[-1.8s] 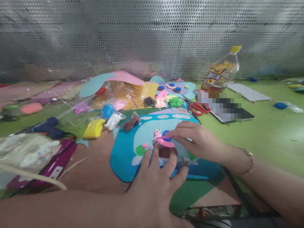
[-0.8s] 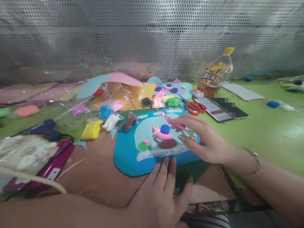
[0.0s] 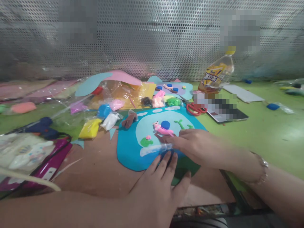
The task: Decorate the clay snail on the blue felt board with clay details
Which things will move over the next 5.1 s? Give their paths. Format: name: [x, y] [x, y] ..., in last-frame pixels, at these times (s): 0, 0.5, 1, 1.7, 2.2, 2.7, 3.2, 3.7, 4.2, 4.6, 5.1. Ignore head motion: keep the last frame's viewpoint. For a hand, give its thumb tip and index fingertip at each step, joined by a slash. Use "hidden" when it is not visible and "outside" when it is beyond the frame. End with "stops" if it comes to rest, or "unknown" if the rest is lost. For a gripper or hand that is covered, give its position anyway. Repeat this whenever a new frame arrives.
pink clay sculpting tool: [171, 135] [166, 139] [171, 138] [176, 135] [175, 137] [171, 139] [172, 144] [172, 146] stops
blue felt board with clay snail: [161, 137] [155, 138] [149, 136] [152, 143] stops
left hand: [177, 183]/[190, 172] [170, 189]/[185, 172] [175, 182]/[185, 166] [181, 196]/[187, 175] [178, 193]/[188, 174] [190, 217]/[188, 174] [187, 223]/[187, 174] [187, 223]/[188, 174] [188, 221]/[187, 173] [189, 222]/[188, 174] [183, 202]/[188, 174]
right hand: [178, 145]/[165, 140] [175, 153]/[162, 151] [172, 141]/[157, 133] [178, 133]/[165, 143] [171, 140]/[161, 143] [164, 144]/[159, 149] [166, 149]/[157, 151] [167, 148]/[157, 150] stops

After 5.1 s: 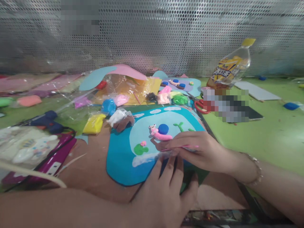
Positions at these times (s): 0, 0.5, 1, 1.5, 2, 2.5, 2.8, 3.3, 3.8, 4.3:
pink clay sculpting tool: [182, 147] [187, 143] [197, 143] [172, 146] [164, 144] stops
left hand: [191, 204]/[196, 176] [190, 198]/[196, 174] [188, 196]/[196, 177] [188, 190]/[200, 171] [189, 192]/[194, 168] [190, 193]/[200, 169] [189, 193]/[200, 172] [191, 190]/[195, 174] stops
right hand: [177, 149]/[163, 149] [183, 144]/[168, 143] [193, 144]/[180, 148] [183, 156]/[170, 155] [179, 161]/[171, 158] [177, 162]/[170, 158] [176, 164]/[169, 160] [176, 169]/[175, 166] [178, 167]/[173, 163] [178, 164]/[171, 159]

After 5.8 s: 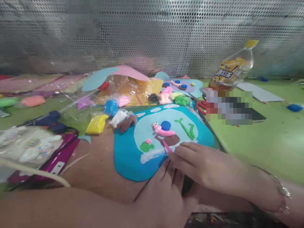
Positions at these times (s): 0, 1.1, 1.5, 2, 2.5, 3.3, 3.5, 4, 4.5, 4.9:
left hand: [194, 199]/[204, 172] [197, 205]/[204, 170] [193, 198]/[203, 170] [190, 195]/[204, 172] [198, 207]/[204, 172] [198, 220]/[201, 175] [200, 216]/[201, 171] [199, 212]/[203, 170] [198, 207]/[204, 171] [200, 225]/[204, 174]

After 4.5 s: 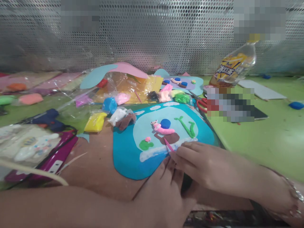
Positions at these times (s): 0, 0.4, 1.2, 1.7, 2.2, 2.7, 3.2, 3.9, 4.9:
left hand: [198, 205]/[204, 169] [199, 223]/[204, 172] [200, 220]/[202, 173] [201, 215]/[203, 171] [199, 223]/[201, 176] [199, 220]/[204, 170] [197, 208]/[202, 170] [193, 202]/[199, 175] [194, 195]/[199, 169]
right hand: [183, 167]/[176, 161] [183, 167]/[176, 161] [183, 167]/[177, 163] [183, 170]/[177, 164] [184, 169]/[180, 165] [186, 163]/[180, 161] [182, 162]/[174, 158] [183, 158]/[172, 152] [183, 167]/[178, 163]

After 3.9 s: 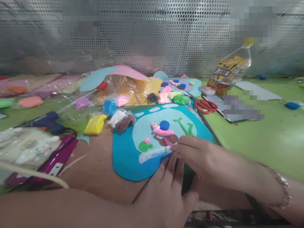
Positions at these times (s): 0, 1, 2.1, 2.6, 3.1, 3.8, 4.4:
left hand: [193, 202]/[198, 176] [193, 195]/[198, 169] [187, 195]/[193, 187] [190, 198]/[198, 184] [190, 195]/[199, 179] [190, 197]/[198, 180] [192, 197]/[198, 181]
right hand: [182, 158]/[171, 153] [182, 167]/[177, 164] [176, 175]/[177, 171] [186, 166]/[177, 161] [184, 162]/[173, 155] [184, 161]/[176, 159] [185, 168]/[178, 165]

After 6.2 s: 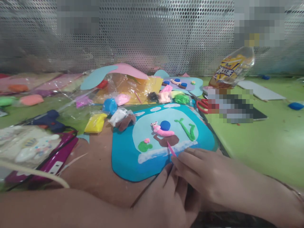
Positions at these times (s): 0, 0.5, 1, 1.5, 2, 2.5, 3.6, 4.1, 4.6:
pink clay sculpting tool: [171, 150] [174, 141] [171, 143] [170, 143] [171, 143] [171, 144] [172, 147] [173, 149] [174, 151]
right hand: [185, 177]/[181, 174] [188, 163]/[179, 156] [187, 163]/[178, 159] [187, 160]/[173, 153] [187, 162]/[180, 161] [188, 164]/[180, 162] [186, 170]/[181, 167] [187, 173]/[183, 171] [187, 179]/[187, 178]

